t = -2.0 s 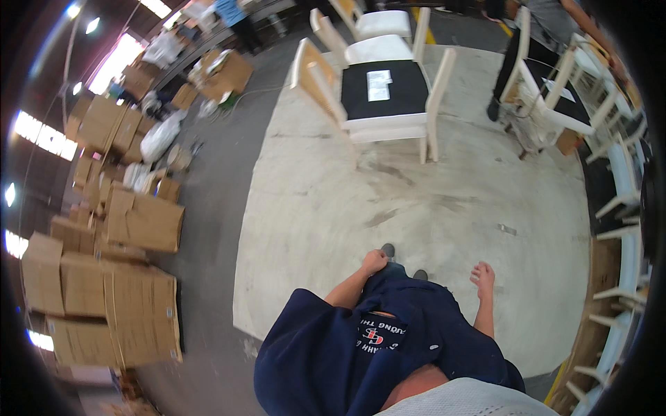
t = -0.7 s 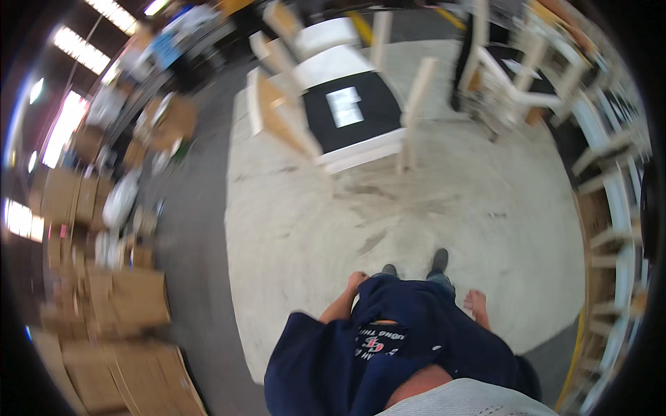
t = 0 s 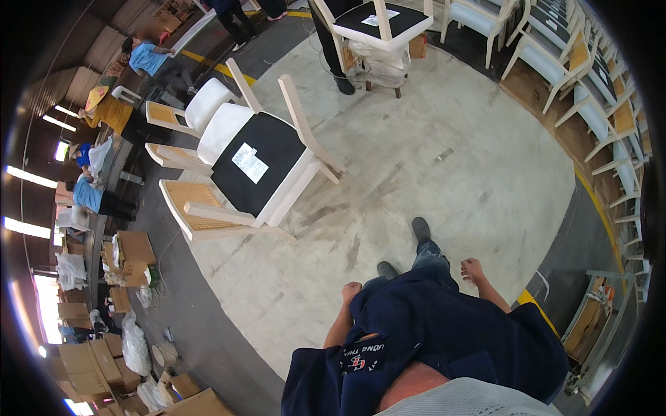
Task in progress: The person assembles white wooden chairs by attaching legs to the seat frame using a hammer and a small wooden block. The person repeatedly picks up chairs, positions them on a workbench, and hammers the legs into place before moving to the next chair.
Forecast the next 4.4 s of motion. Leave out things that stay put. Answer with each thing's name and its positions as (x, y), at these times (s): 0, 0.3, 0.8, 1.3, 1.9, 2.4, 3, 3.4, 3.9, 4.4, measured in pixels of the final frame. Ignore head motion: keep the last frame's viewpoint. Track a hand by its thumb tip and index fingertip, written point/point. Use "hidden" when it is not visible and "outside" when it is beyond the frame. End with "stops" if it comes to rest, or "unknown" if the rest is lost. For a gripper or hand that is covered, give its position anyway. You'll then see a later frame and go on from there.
white wooden chair with cane back: (381, 21) (381, 21) (381, 21) (381, 21) (381, 21) (382, 23) (380, 19) (385, 28) (386, 41) (387, 36)
left hand: (360, 284)/(360, 286) (360, 268)/(359, 270) (364, 177)/(366, 181) (363, 111)/(366, 114) outside outside outside outside/(324, 1) (324, 16)/(328, 20) (306, 21)/(316, 17)
right hand: (462, 263)/(461, 264) (462, 260)/(461, 261) (465, 171)/(463, 175) (448, 81)/(447, 87) outside (389, 29)/(392, 26) (390, 39)/(399, 36) (387, 42)/(399, 42) (368, 28)/(373, 37) (309, 4)/(312, 2)

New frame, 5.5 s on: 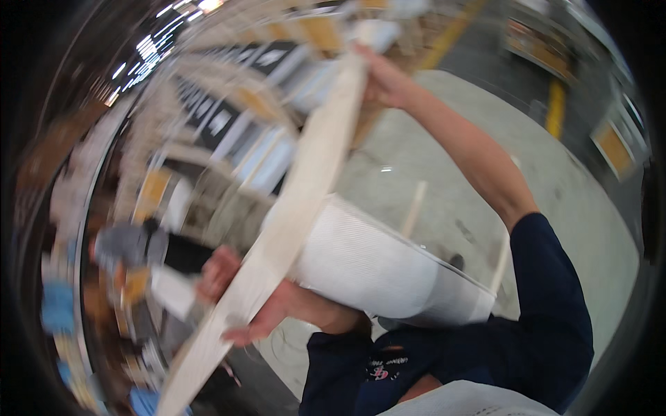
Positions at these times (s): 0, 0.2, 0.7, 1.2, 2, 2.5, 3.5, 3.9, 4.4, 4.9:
white wooden chair with cane back: (369, 265) (462, 173) (482, 35) (523, 3) hidden hidden hidden outside stops
left hand: (220, 340)/(193, 278) (317, 163)/(277, 116) outside outside unknown
right hand: (357, 44)/(342, 59) (520, 99)/(524, 92) (527, 73)/(511, 76) (550, 34)/(543, 40) (573, 19)/(567, 16) unknown

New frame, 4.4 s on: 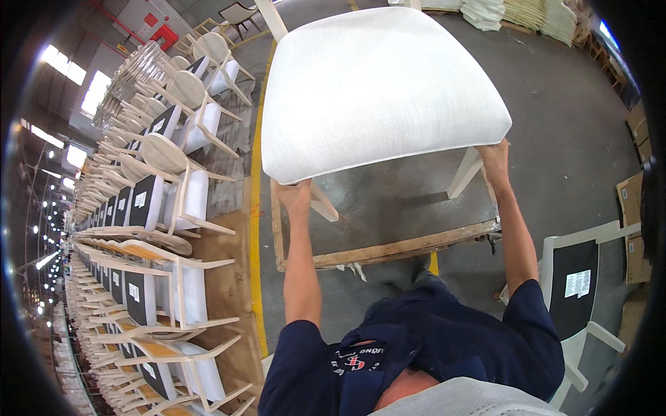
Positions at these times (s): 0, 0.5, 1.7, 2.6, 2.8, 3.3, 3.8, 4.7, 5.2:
white wooden chair with cane back: (380, 94) (382, 107) (291, 122) (258, 90) (253, 93) (250, 96) (250, 92) (352, 136) (378, 91)
left hand: (312, 168)/(294, 159) (303, 166)/(286, 157) (300, 185)/(292, 181) (339, 137)/(330, 140) (339, 136)/(329, 140) (346, 133)/(333, 135) (347, 132)/(333, 136) (307, 177)/(299, 175) (311, 155)/(295, 150)
right hand: (472, 136)/(478, 127) (473, 136)/(477, 127) (473, 261)/(472, 269) (436, 116)/(440, 115) (433, 111)/(437, 111) (432, 109)/(436, 108) (433, 108)/(435, 107) (443, 165)/(451, 162) (473, 120)/(481, 107)

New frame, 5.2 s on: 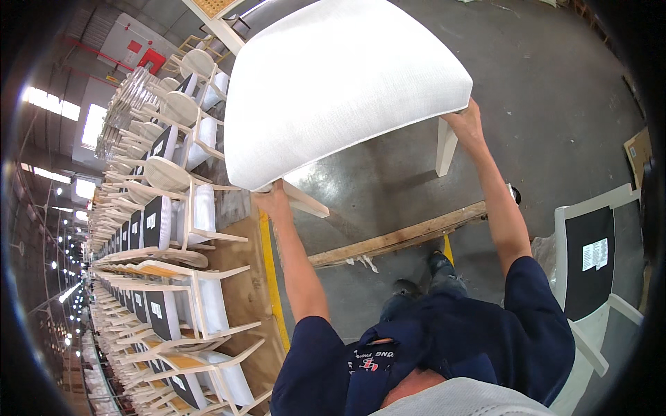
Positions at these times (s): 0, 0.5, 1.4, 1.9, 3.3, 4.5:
white wooden chair with cane back: (343, 94) (344, 89) (325, 98) (327, 100) (283, 134) (283, 134)
left hand: (279, 173)/(266, 170) (283, 179)/(267, 175) (275, 188)/(257, 182) (277, 189)/(263, 183) (343, 259)/(329, 254) (566, 345)/(577, 333)
right hand: (436, 108)/(446, 91) (440, 113)/(447, 98) (431, 116)/(439, 96) (435, 121)/(445, 103) (480, 241)/(486, 236) (494, 385)/(491, 381)

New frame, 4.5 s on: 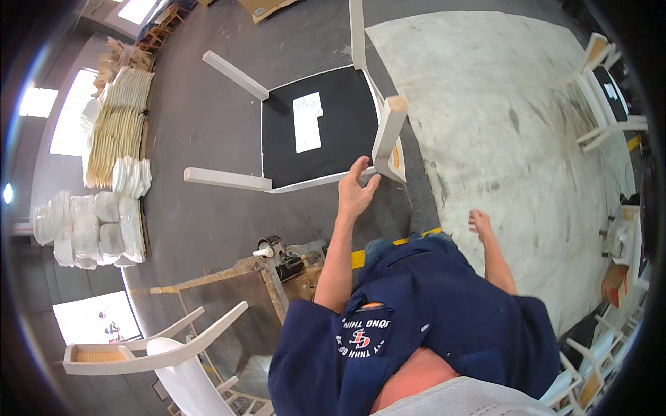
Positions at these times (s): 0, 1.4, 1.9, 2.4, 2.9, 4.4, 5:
white wooden chair with cane back: (317, 127) (383, 19) outside outside (534, 39) (531, 80) (531, 80)
left hand: (378, 179)/(365, 160) outside outside outside outside (541, 30)/(548, 30) (524, 186)/(528, 193)
right hand: (470, 211)/(468, 212) (459, 5)/outside outside outside (535, 17)/(530, 12) (487, 112)/(477, 115) (408, 211)/(409, 208)

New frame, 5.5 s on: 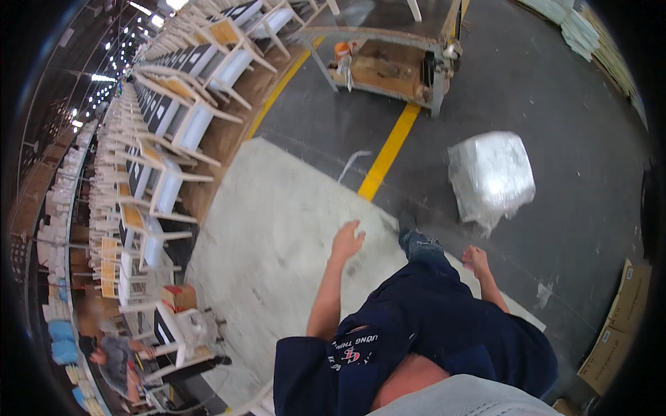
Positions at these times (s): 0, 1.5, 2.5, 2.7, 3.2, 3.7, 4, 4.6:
white wooden chair with cane back: hidden outside (345, 57) (394, 58) (519, 100) (521, 146) (523, 145) (520, 129)
left hand: (364, 235)/(359, 223) outside outside unknown
right hand: (469, 246)/(465, 250) outside (408, 96)/(410, 90) (446, 130)/(451, 121) (450, 167)/(462, 140) (469, 174)/(477, 168) (457, 161)/(463, 170) (464, 140)/(475, 133)

